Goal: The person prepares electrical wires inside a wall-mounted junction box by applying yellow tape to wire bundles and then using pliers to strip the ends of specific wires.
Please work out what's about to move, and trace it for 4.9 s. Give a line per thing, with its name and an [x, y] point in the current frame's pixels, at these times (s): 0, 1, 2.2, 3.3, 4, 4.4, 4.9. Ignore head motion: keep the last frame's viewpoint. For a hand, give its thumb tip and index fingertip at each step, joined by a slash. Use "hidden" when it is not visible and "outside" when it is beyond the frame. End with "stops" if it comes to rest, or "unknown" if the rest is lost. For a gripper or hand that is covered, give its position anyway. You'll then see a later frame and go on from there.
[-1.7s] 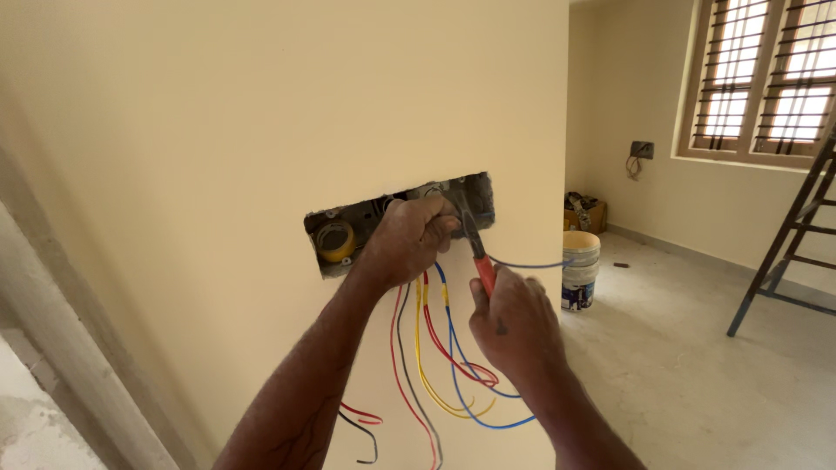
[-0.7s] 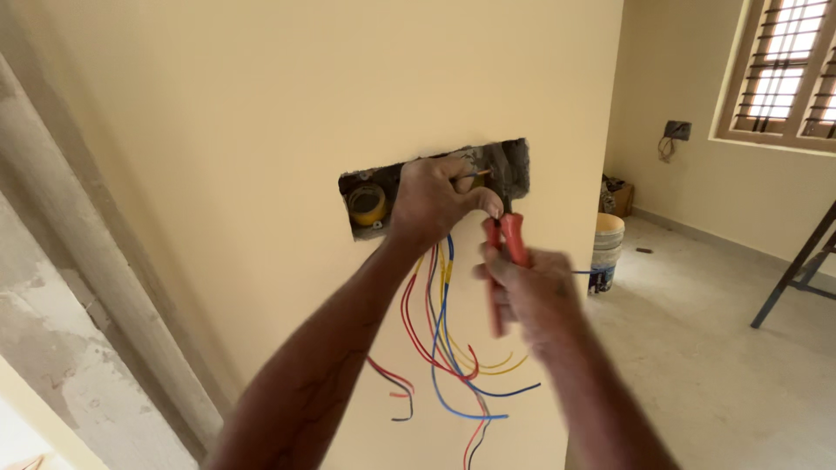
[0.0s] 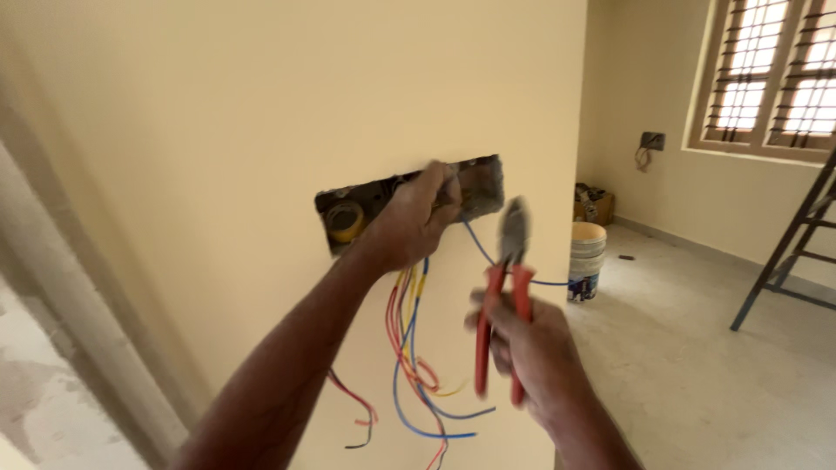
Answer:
red-handled pliers: [508, 285] [483, 278] [495, 287] [491, 304] [496, 318] [489, 321] [485, 326]
long blue wire: [546, 283] [569, 172] [563, 189] [570, 184] [563, 188] stops
right hand: [494, 299]/[479, 303] [471, 298]/[469, 313] [484, 303]/[483, 322] [492, 315]/[463, 316] [496, 330]/[472, 340] [490, 332]/[465, 344] [485, 337]/[459, 345]

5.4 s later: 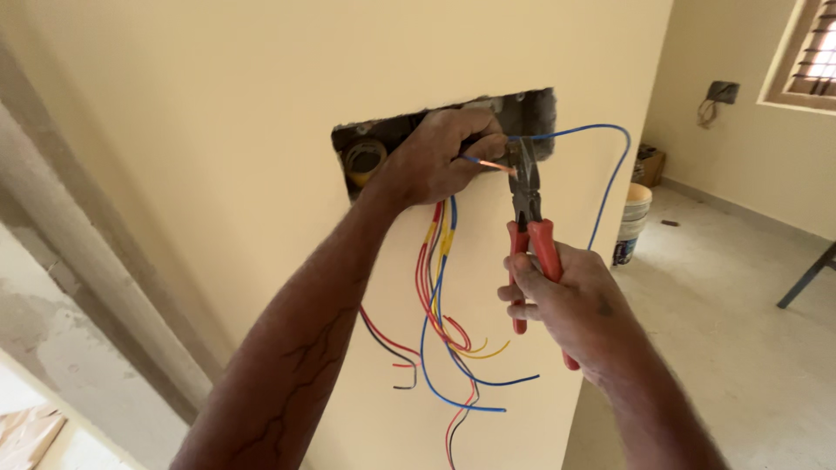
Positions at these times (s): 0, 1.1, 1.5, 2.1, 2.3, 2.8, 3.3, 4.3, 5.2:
red-handled pliers: [530, 239] [512, 205] [517, 204] [529, 208] [520, 210] [510, 211] [532, 249] [640, 217] [633, 194]
long blue wire: [626, 132] [598, 161] [606, 139] [584, 183] [581, 183] [573, 189] [543, 245] [553, 257] [524, 293]
left hand: [503, 139]/[489, 150] [478, 148]/[466, 154] [488, 159]/[479, 155] [515, 184]/[476, 161] [512, 186]/[481, 159] [520, 180]/[480, 155] [505, 185]/[497, 150] [475, 166]/[485, 155] [471, 181]/[489, 182]
right hand: [516, 258]/[506, 269] [499, 222]/[505, 246] [504, 212]/[520, 229] [517, 233]/[523, 252] [508, 229]/[505, 242] [491, 225]/[482, 232] [515, 272]/[517, 283] [579, 236]/[590, 239] [599, 167]/[573, 180]

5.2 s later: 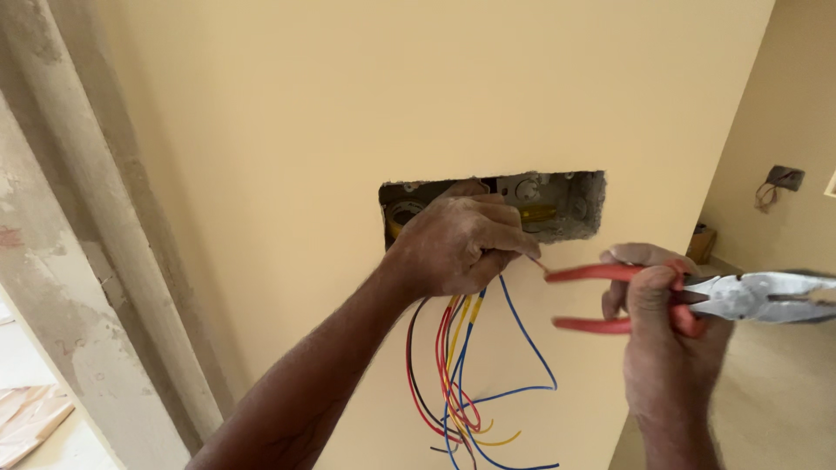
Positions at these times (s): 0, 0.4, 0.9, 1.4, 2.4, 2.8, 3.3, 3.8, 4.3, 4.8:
red-handled pliers: [686, 298] [698, 304] [707, 337] [624, 285] [574, 245] [519, 240] stops
long blue wire: [554, 385] [567, 385] [594, 384] [622, 350] [611, 343] [594, 343] [611, 315] [641, 367] [631, 413] [636, 345]
bundle of red, yellow and blue wires: [452, 359] [455, 361] [463, 358] [477, 351] [437, 351] [431, 349] [438, 352] [465, 355] [469, 358] [456, 353]
left hand: [511, 256]/[530, 260] [510, 256]/[522, 254] [515, 266]/[524, 255] [506, 224]/[506, 227] [490, 208]/[492, 206] [489, 208]/[489, 206] [511, 224]/[516, 217] [518, 213]/[524, 207] [523, 219]/[543, 206] [518, 222]/[531, 215]
right hand: [650, 266]/[620, 272] [656, 274]/[626, 281] [678, 309]/[644, 309] [596, 291]/[614, 270] [519, 280]/[506, 237] [516, 257]/[509, 224] [609, 243]/[615, 230] [581, 256]/[580, 244] [560, 256]/[555, 245] [563, 229]/[560, 220]

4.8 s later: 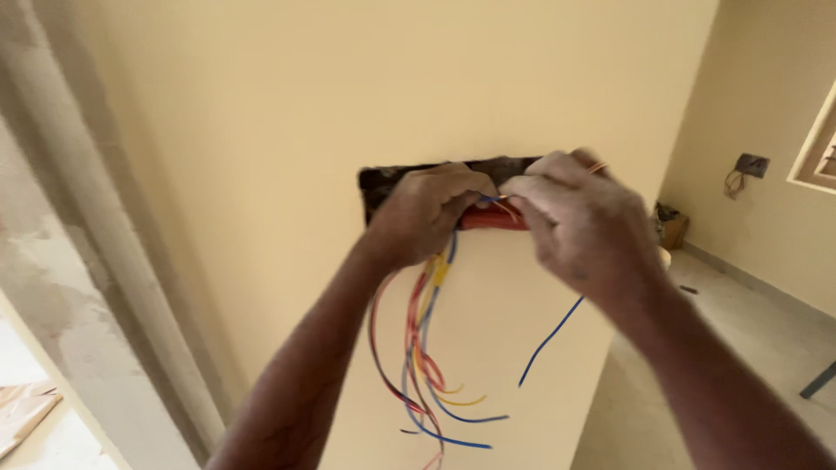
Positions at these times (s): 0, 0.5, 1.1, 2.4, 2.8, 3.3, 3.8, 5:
long blue wire: [577, 303] [570, 294] [541, 296] [505, 335] [519, 327] [522, 330] [495, 319] [491, 328]
left hand: [475, 197]/[487, 190] [459, 203]/[475, 196] [464, 201]/[468, 191] [463, 206]/[457, 198] [461, 206]/[457, 199] [456, 205]/[455, 203] [455, 208]/[456, 203] [448, 214]/[454, 205]
right hand: [512, 201]/[509, 192] [513, 198]/[488, 193] [485, 198]/[478, 189] [454, 210]/[464, 198] [482, 209]/[480, 196] [481, 219]/[478, 211] [484, 208]/[487, 234] [471, 235]/[466, 210]

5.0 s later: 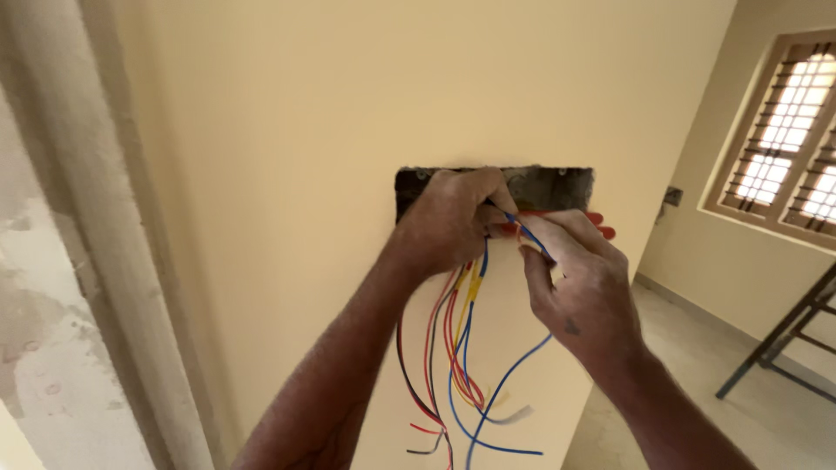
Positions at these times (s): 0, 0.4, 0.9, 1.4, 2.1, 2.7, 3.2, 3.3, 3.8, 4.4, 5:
red-handled pliers: [516, 226] [516, 226] [516, 226] [516, 226] [516, 226] [516, 226] [516, 226] [516, 226] [523, 231] [624, 293] [596, 302]
long blue wire: [546, 339] [541, 342] [539, 356] [535, 356] [538, 420] [560, 410] [547, 414] [585, 413] [553, 345] [553, 333] [556, 339]
bundle of red, yellow and blue wires: [457, 326] [456, 328] [457, 326] [457, 328] [460, 330] [458, 334] [456, 324] [454, 324] [460, 326] [472, 322] [479, 323]
left hand: [491, 224]/[502, 215] [492, 221]/[503, 214] [504, 224]/[503, 214] [496, 224]/[504, 217] [498, 221]/[505, 216] [495, 222]/[505, 216] [504, 221]/[505, 213] [502, 211]/[505, 211] [515, 204]/[523, 201] [518, 215]/[522, 214] [528, 229]/[531, 229]
right hand: [527, 246]/[525, 220] [521, 224]/[531, 224] [514, 227]/[533, 219] [520, 237]/[517, 236] [519, 239]/[527, 234] [525, 239]/[523, 253] [538, 218]/[532, 229] [546, 218]/[545, 208] [557, 244]/[550, 211] [624, 328]/[619, 324] [620, 344]/[633, 280]

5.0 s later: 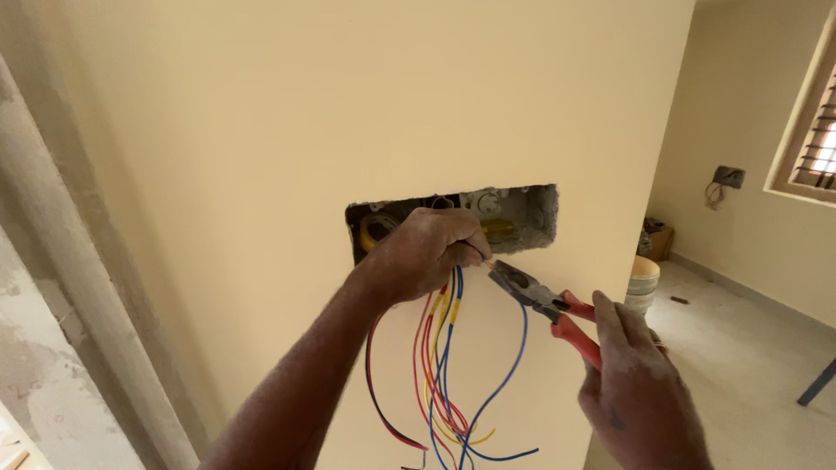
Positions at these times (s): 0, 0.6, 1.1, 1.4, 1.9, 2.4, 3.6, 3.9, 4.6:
red-handled pliers: [570, 319] [514, 375] [570, 345] [581, 338] [550, 344] [540, 370] [564, 374] [593, 352] [512, 378]
long blue wire: [515, 363] [557, 357] [492, 393] [511, 432] [487, 424] [478, 410] [547, 404] [574, 410] [546, 432]
bundle of red, yellow and blue wires: [436, 350] [430, 358] [430, 357] [430, 362] [431, 364] [420, 364] stops
left hand: [482, 251]/[486, 251] [447, 262]/[468, 262] [480, 262]/[477, 263] [477, 267]/[474, 261] [462, 265]/[470, 261] [470, 263]/[472, 265] [473, 272]/[476, 271] [470, 271]/[475, 269] [455, 273]/[468, 272]
right hand: [597, 362]/[606, 294] [511, 379]/[499, 402] [588, 389]/[599, 328] [587, 380]/[618, 317] [543, 373]/[574, 398] [530, 390]/[531, 389] [558, 390]/[555, 395] [590, 382]/[621, 334] [517, 385]/[498, 411]

